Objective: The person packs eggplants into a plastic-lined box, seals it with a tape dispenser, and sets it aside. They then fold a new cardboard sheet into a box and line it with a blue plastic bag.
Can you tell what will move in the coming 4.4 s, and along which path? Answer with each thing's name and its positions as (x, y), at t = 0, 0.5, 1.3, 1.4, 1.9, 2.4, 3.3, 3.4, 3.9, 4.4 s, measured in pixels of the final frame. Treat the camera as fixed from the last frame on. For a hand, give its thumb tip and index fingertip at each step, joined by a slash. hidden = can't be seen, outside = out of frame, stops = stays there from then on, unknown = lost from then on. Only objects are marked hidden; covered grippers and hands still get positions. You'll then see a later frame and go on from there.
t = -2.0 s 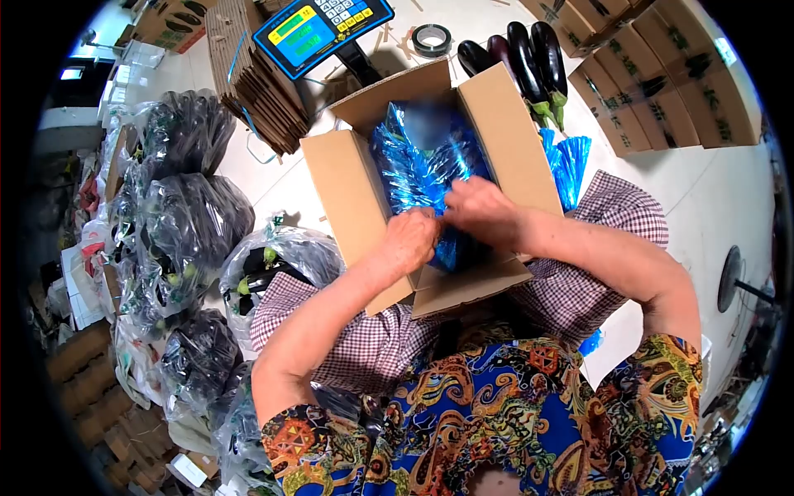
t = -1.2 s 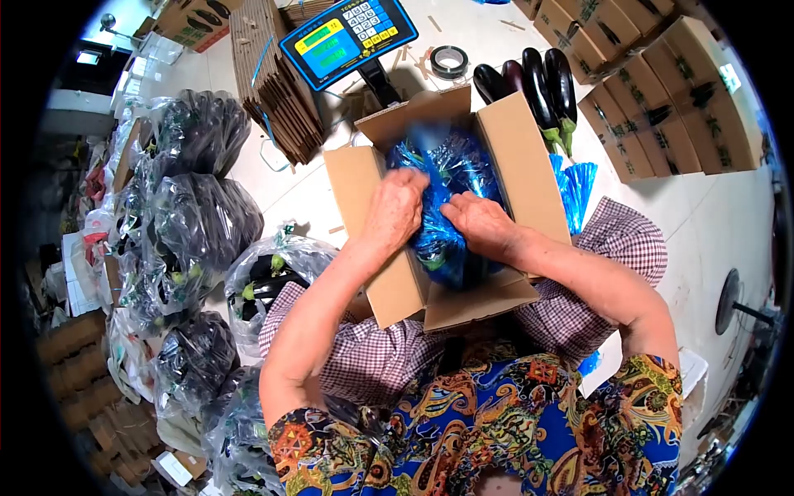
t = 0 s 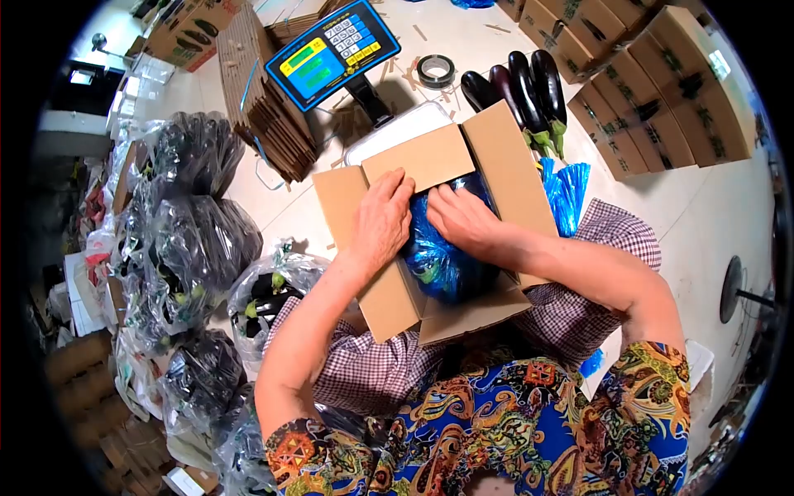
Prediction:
brown cardboard box: (438, 226) (441, 230) (446, 221) (446, 220) (419, 230) (407, 182) (422, 178) stops
blue plastic bag of eggplants: (450, 238) (430, 240) (430, 240) (430, 240) (430, 240) (430, 240) hidden hidden hidden hidden
left hand: (405, 209)/(410, 179) (442, 245)/(418, 184) (441, 260)/(418, 187) (441, 259)/(419, 186) (355, 187)/(305, 152) (356, 122)/(349, 113) (422, 125)/(397, 94) (420, 126)/(396, 94) (422, 121)/(395, 91) (428, 122)/(401, 90)
right hand: (446, 216)/(440, 207) (483, 308)/(461, 264) (505, 187)/(525, 141) (508, 199)/(522, 162) (479, 302)/(456, 241) (441, 244)/(427, 184) (435, 166)/(434, 138) (432, 161)/(434, 120) (428, 148)/(425, 84) (429, 152)/(427, 90)

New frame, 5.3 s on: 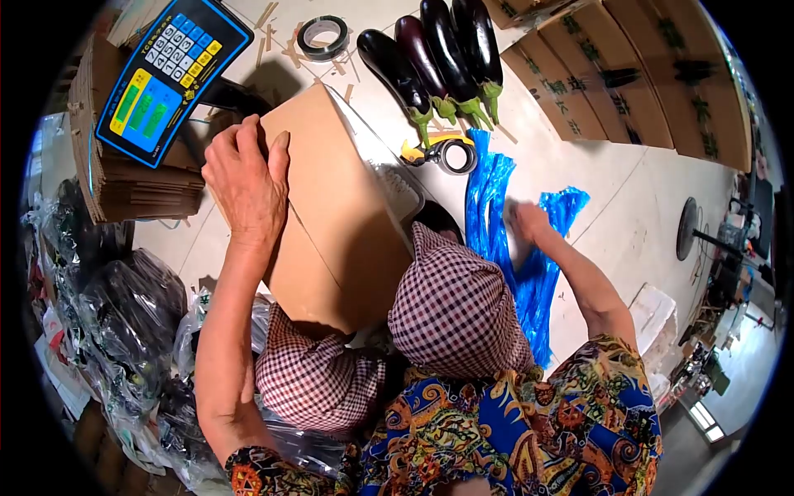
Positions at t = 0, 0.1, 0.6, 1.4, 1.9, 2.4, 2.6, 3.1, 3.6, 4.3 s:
brown cardboard box: (320, 211) (320, 211) (315, 213) (307, 220) (295, 222) stops
yellow tape dispenser: (443, 153) (443, 153) (437, 171) (527, 128) (487, 187) (306, 258) (274, 266) (257, 257) (260, 255) (265, 251)
left hand: (280, 139)/(256, 116) (280, 137)/(257, 113) (278, 141)/(254, 116) (311, 162)/(266, 95) (431, 302)/(406, 183) (221, 264)/(249, 264) (208, 258)/(236, 264) (185, 266)/(202, 275) (246, 234)/(250, 235) (243, 206)/(241, 197)
right hand: (511, 221)/(515, 214) (483, 177)/(486, 164) (454, 173)/(454, 154) (517, 157)/(527, 116) (472, 299)/(444, 126) (352, 269)/(321, 186) (326, 272)/(285, 207) (307, 258)/(278, 220) (305, 257)/(271, 215) (308, 251)/(283, 215)

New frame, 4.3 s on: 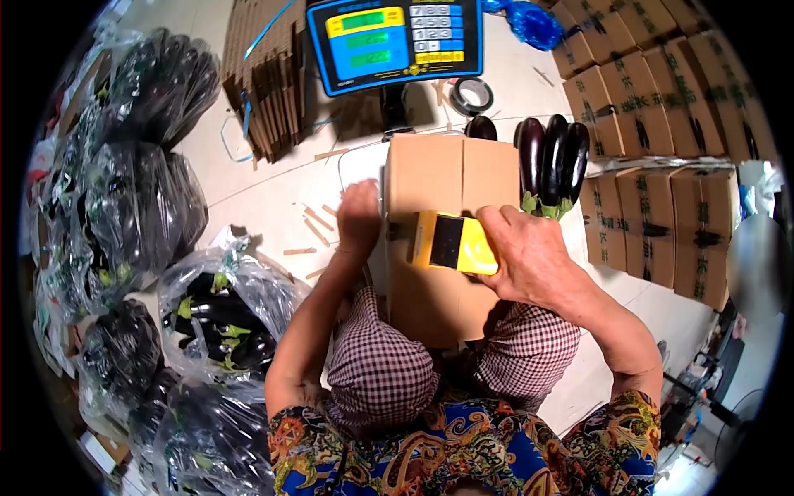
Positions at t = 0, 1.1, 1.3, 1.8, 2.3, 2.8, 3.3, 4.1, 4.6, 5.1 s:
brown cardboard box: (452, 233) (490, 236) (486, 232) (479, 224) (476, 224) (469, 238) (518, 225) (443, 233) (417, 227) (422, 224)
yellow tape dispenser: (455, 243) (459, 251) (463, 250) (463, 251) (467, 248) (536, 255) (524, 248) (474, 240) (403, 220) (515, 254)
left hand: (373, 190)/(374, 181) (481, 157)/(476, 141) (496, 157)/(509, 141) (524, 162)/(529, 157) (530, 157)/(520, 153) (525, 157)/(520, 156) (418, 143)/(417, 123) (357, 186)/(387, 193) (356, 182)/(348, 160) (358, 180)/(347, 166)
right hand: (483, 261)/(493, 226) (490, 259)/(490, 233) (491, 259)/(490, 228) (493, 261)/(491, 233) (498, 263)/(497, 235) (564, 265)/(564, 237) (529, 254)/(539, 233) (509, 261)/(511, 233) (435, 229)/(434, 207) (530, 273)/(542, 243)

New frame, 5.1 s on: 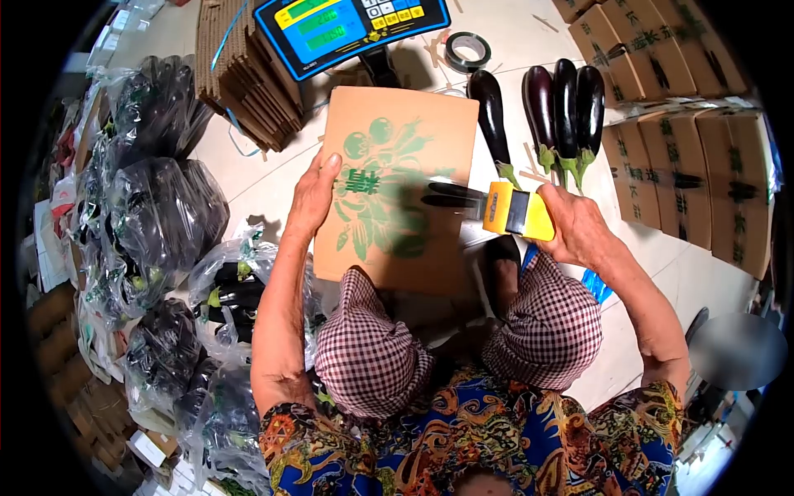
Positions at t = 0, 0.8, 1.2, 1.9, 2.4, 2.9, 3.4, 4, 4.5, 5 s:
brown cardboard box: (395, 188) (433, 220) (412, 199) (384, 196) (369, 199) (392, 201) (475, 210) (409, 231) (443, 212) (454, 203)
yellow tape dispenser: (517, 212) (529, 228) (404, 199) (481, 204) (528, 220) (513, 185) (617, 172) (483, 173) (600, 195) (572, 201)
left hand: (336, 155)/(333, 143) (369, 171)/(391, 173) (333, 159)/(365, 166) (321, 140)/(319, 144) (316, 139)/(320, 150) (353, 133)/(344, 118) (508, 238)/(535, 185) (345, 232)/(352, 233) (353, 133)/(352, 134) (371, 140)/(352, 116)
right hand: (538, 233)/(546, 197) (533, 230)/(542, 201) (445, 204)/(444, 180) (507, 221)/(513, 187) (534, 233)/(543, 211) (481, 203)/(466, 185) (629, 155)/(601, 148) (479, 178)/(467, 151) (621, 181)/(583, 160) (571, 214)/(569, 169)

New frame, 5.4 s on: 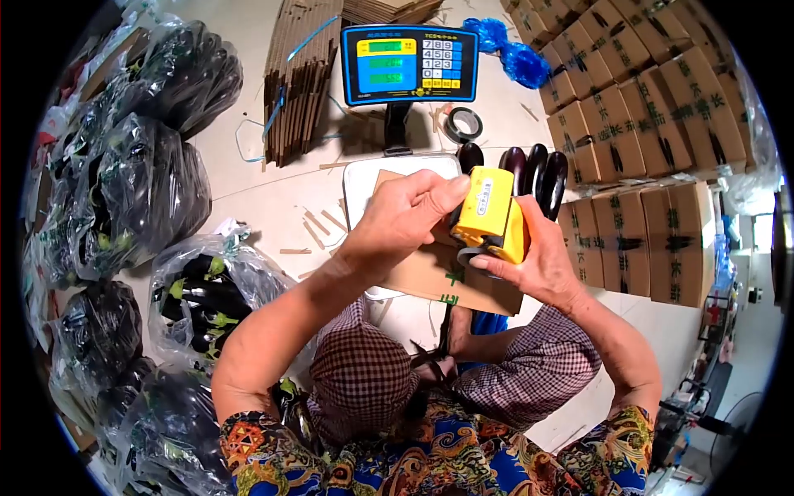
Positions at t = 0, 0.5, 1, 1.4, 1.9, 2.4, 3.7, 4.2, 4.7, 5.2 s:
brown cardboard box: (444, 246) (444, 246) (444, 246) (444, 246) (436, 250) (422, 245) (453, 249) (423, 246) (415, 247) (415, 246)
yellow tape dispenser: (489, 217) (435, 241) (432, 232) (420, 234) (421, 233) (432, 233) (540, 269) (490, 278) (489, 280) (497, 269)
left hand: (457, 181)/(461, 202) (324, 192)/(328, 205) (288, 195)/(291, 213) (341, 216)/(345, 226) (364, 230)/(357, 230) (353, 175)/(367, 175) (401, 175)/(385, 158) (372, 161)/(357, 147) (368, 161)/(352, 150) (369, 164)/(360, 161)
right hand: (474, 261)/(501, 209) (441, 272)/(473, 236) (449, 259)/(463, 219) (446, 258)/(451, 222) (435, 256)/(442, 214) (441, 255)/(449, 216) (538, 283)/(550, 261) (483, 289)/(501, 262) (511, 285)/(512, 276) (492, 267)/(493, 263)

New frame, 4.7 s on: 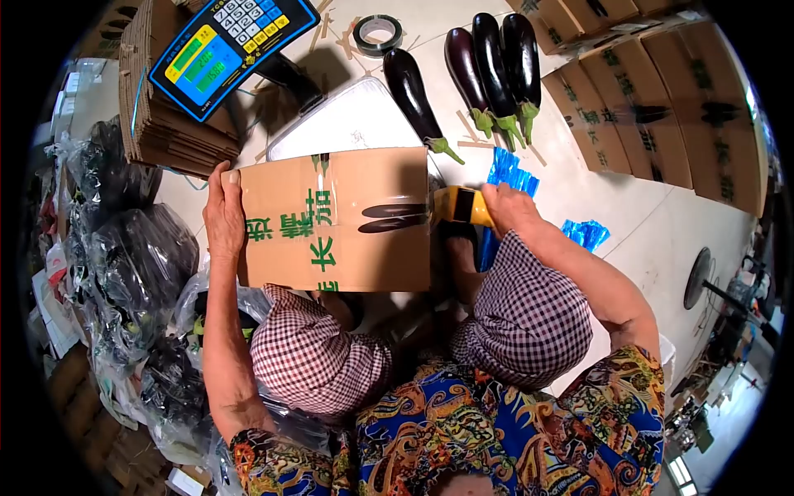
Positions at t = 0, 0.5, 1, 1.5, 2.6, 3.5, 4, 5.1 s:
yellow tape dispenser: (464, 208) (472, 190) (480, 174) (519, 183) (539, 130) (548, 170) (522, 158) (489, 174)
left hand: (231, 172)/(226, 162) (230, 178)/(239, 165) (228, 174)/(238, 164) (229, 172)/(238, 165) (384, 89)/(368, 45) (527, 156)/(520, 151) (502, 116)/(494, 135) (221, 195)/(248, 184)
right hand: (496, 205)/(493, 194) (460, 192)/(468, 182) (471, 168)/(471, 170) (517, 194)/(515, 162) (534, 159)/(544, 98) (535, 205)/(568, 143) (539, 188)/(555, 138) (460, 148)/(438, 135)

